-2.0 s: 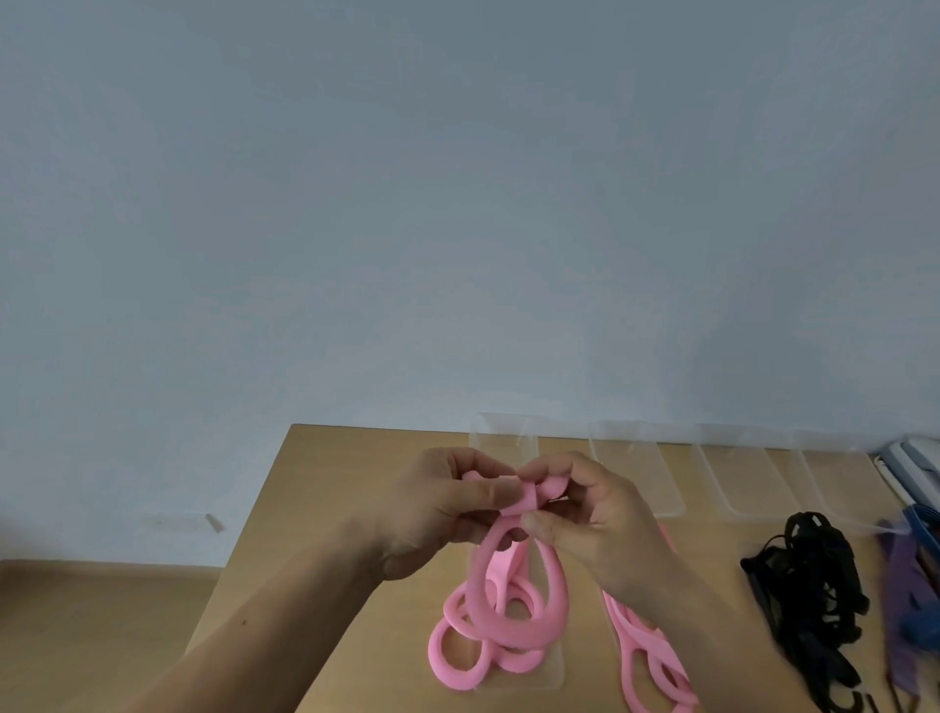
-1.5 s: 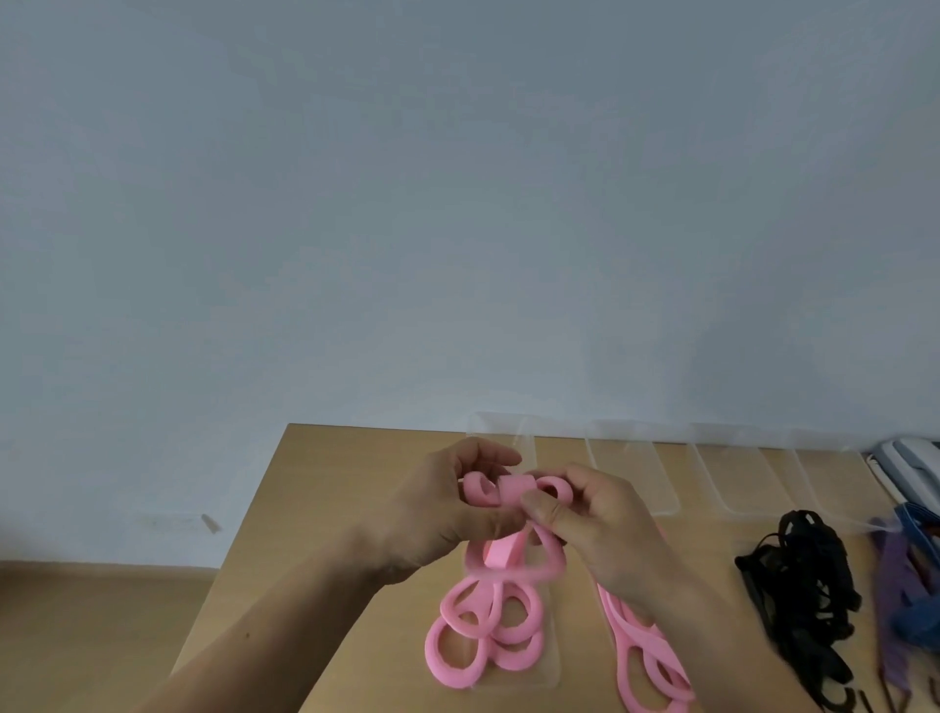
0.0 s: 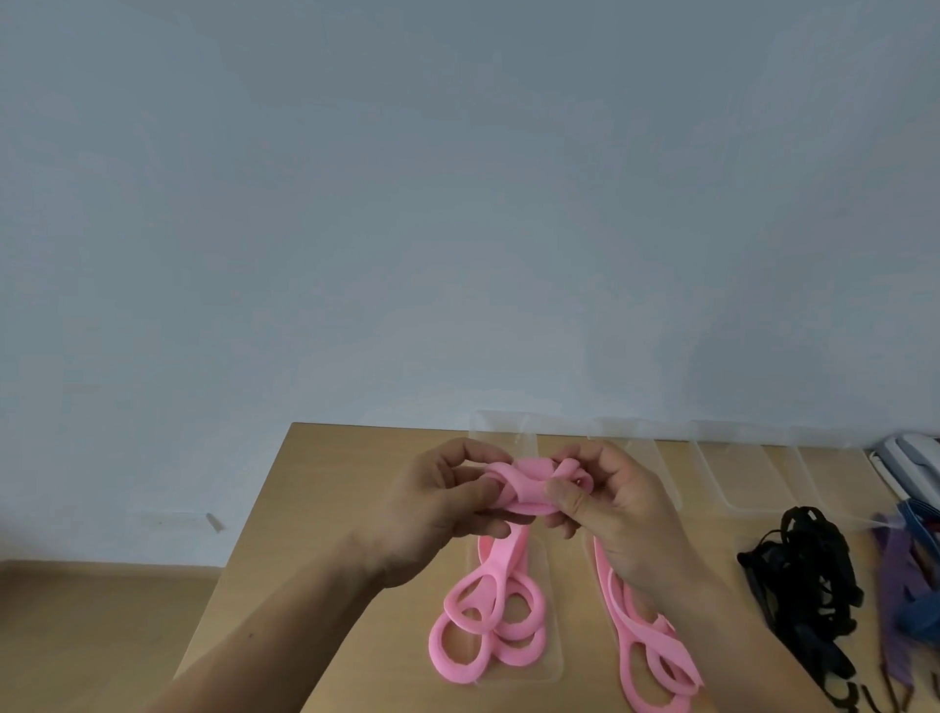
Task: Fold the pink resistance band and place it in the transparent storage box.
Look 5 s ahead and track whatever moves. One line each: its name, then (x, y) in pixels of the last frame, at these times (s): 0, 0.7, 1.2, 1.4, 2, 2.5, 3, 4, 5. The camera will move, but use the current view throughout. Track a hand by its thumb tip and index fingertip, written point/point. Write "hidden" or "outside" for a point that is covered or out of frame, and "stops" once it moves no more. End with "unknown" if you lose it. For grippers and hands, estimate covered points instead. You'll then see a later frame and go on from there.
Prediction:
pink resistance band: (532, 487) (527, 482) (530, 480) (527, 482) (528, 497) (504, 491) (452, 493) (508, 436) (502, 442)
left hand: (501, 487)/(506, 470) (503, 476)/(487, 477) (497, 477)/(487, 474) (505, 478)/(484, 477) (528, 507)/(539, 468) (507, 498)/(502, 463) (452, 504)/(457, 463) (494, 419)/(493, 420) (466, 451)/(477, 450)
right hand: (546, 489)/(550, 461) (541, 468)/(552, 460) (546, 462)/(552, 459) (541, 464)/(549, 461) (567, 475)/(539, 473) (535, 483)/(528, 474) (464, 510)/(459, 467) (521, 427)/(515, 429) (523, 455)/(519, 445)

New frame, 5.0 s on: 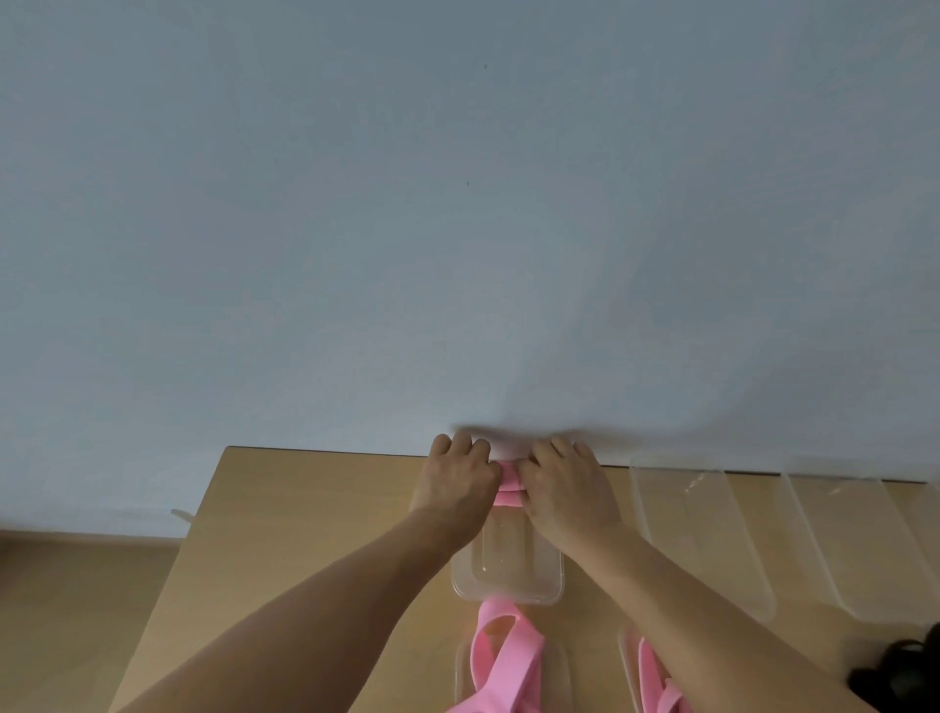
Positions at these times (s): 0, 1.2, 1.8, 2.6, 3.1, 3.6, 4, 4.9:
pink resistance band: (510, 482) (511, 484) (509, 509) stops
pink resistance band: (508, 673) (508, 673) (508, 673) (480, 699) (490, 695) outside outside outside
left hand: (458, 501)/(474, 501) (488, 485)/(501, 465) (451, 574)/(463, 513) outside/(443, 679) outside/(539, 706) outside outside outside
right hand: (540, 506)/(534, 493) (532, 496)/(527, 482) (520, 601)/(518, 570) outside outside outside outside outside

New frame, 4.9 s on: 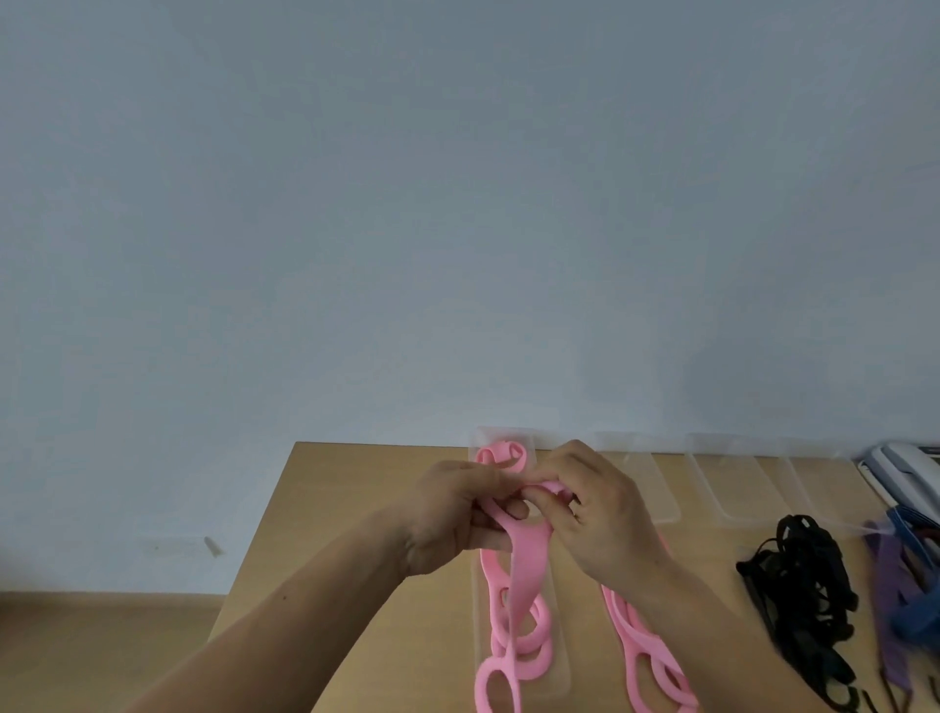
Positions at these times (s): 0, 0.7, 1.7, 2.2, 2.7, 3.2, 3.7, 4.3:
pink resistance band: (526, 570) (516, 549) (513, 550) (508, 544) (513, 553) (514, 533) (512, 547) (514, 528)
left hand: (517, 486)/(528, 500) (521, 485)/(516, 479) (532, 486)/(526, 493) (523, 505)/(515, 472) (526, 483)/(533, 498) (523, 509)/(510, 474) (515, 516)/(523, 498) (522, 510)/(505, 479)
right hand: (529, 489)/(527, 479) (521, 487)/(517, 479) (532, 493)/(520, 478) (530, 493)/(521, 478) (523, 497)/(523, 486) (523, 498)/(518, 485) (518, 507)/(514, 478) (532, 491)/(521, 475)

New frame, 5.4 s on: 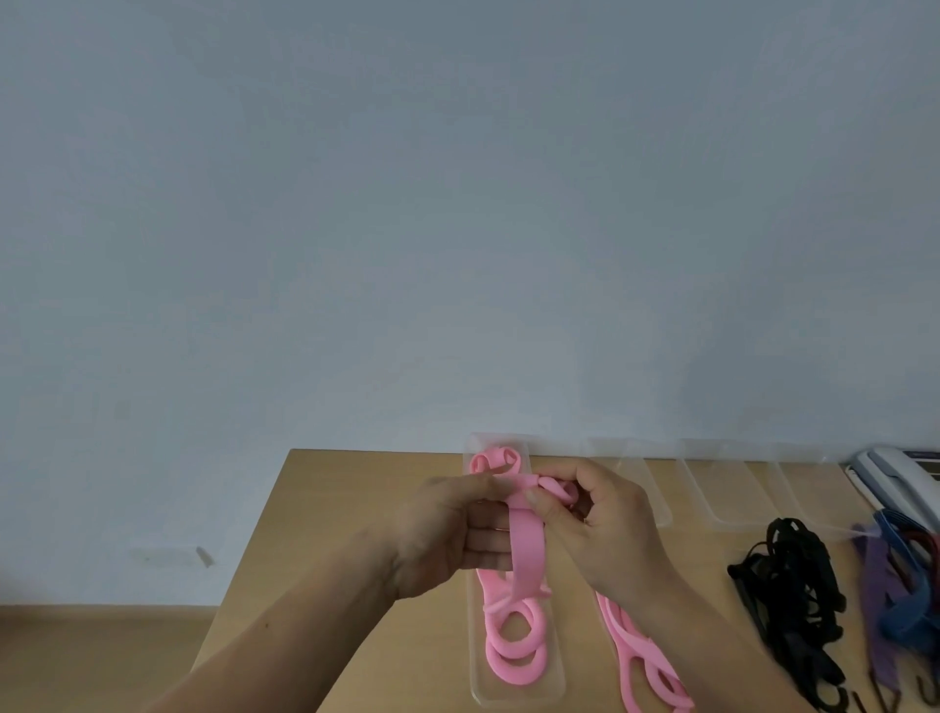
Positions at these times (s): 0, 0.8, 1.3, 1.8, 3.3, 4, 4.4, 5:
pink resistance band: (526, 532) (511, 519) (515, 533) (508, 535) (511, 528) (514, 508) (513, 506) (505, 510)
left hand: (526, 488)/(536, 507) (518, 516)/(506, 490) (522, 531)/(506, 501) (513, 515)/(501, 490) (510, 511)/(503, 484) (515, 522)/(533, 517) (509, 502)/(507, 487) (505, 530)/(500, 487)
right hand: (531, 493)/(535, 476) (527, 494)/(516, 491) (532, 504)/(518, 477) (521, 512)/(516, 479) (522, 494)/(527, 463) (516, 513)/(521, 472) (506, 524)/(512, 471) (517, 500)/(510, 491)

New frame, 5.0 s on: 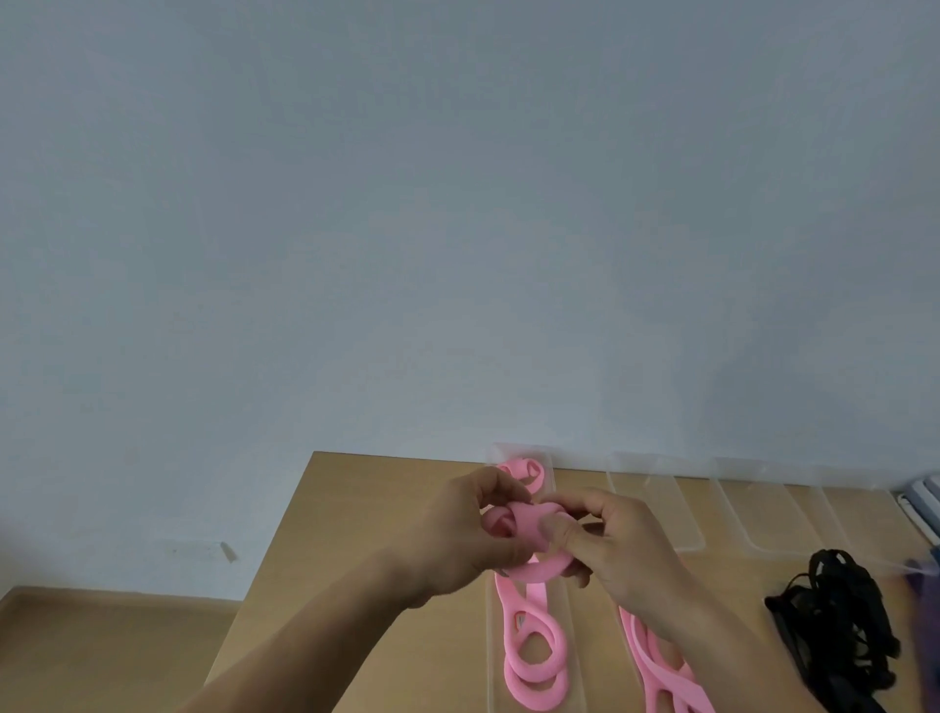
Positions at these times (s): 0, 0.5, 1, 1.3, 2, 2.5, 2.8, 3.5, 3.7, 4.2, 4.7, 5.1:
pink resistance band: (530, 531) (545, 515) (547, 515) (528, 500) (493, 510) (494, 514) (512, 491) (530, 495) (528, 493) stops
left hand: (529, 551)/(525, 505) (548, 542)/(539, 503) (545, 525)/(535, 500) (534, 523)/(516, 494) (496, 526)/(475, 509) (504, 531)/(479, 518) (510, 492)/(517, 464) (517, 485)/(521, 487) (508, 508)/(515, 497) (512, 511)/(510, 495) (513, 498)/(513, 485) (512, 493)/(511, 480)
right hand: (543, 520)/(535, 510) (545, 523)/(555, 496) (539, 551)/(553, 510) (534, 514)/(535, 481) (505, 508)/(487, 504) (498, 512)/(487, 504) (519, 484)/(516, 493) (530, 489)/(529, 481) (531, 492)/(527, 477) (532, 498)/(533, 483) (541, 495)/(535, 482) (541, 497)/(537, 470)

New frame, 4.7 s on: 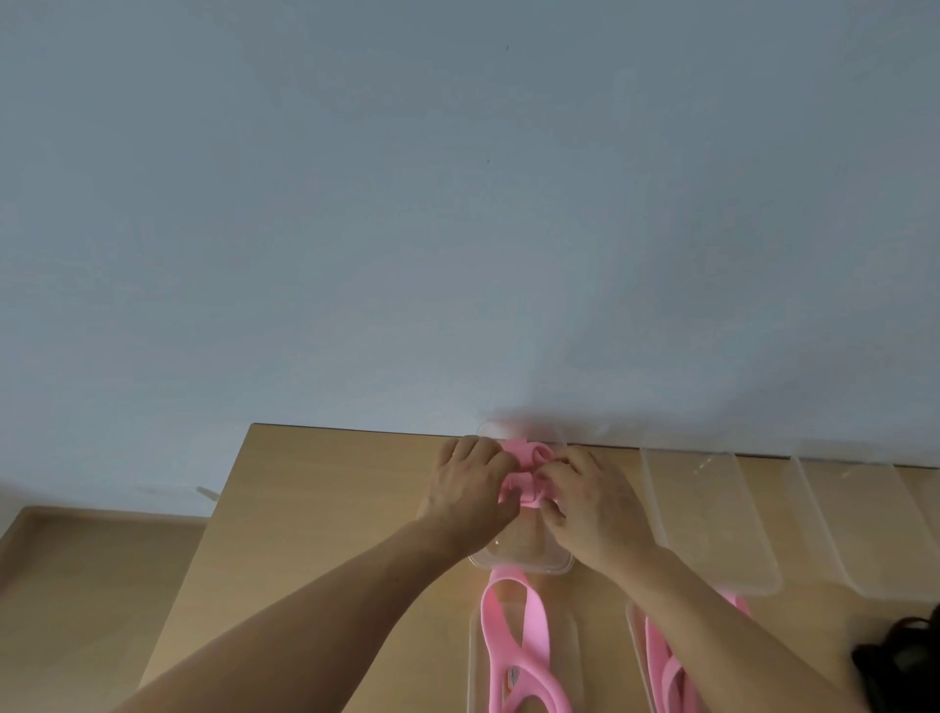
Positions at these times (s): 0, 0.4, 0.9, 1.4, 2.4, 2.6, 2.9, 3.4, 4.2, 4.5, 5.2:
pink resistance band: (515, 656) (515, 656) (515, 656) (521, 677) outside outside outside outside outside outside outside
left hand: (510, 506)/(510, 488) (508, 500)/(507, 479) (467, 588)/(474, 542) (448, 689)/(476, 628) outside/(543, 681) outside outside outside outside outside outside
right hand: (549, 501)/(541, 480) (549, 506)/(545, 464) (529, 639)/(528, 612) outside/(553, 702) (586, 688)/(569, 690) outside outside outside outside outside outside

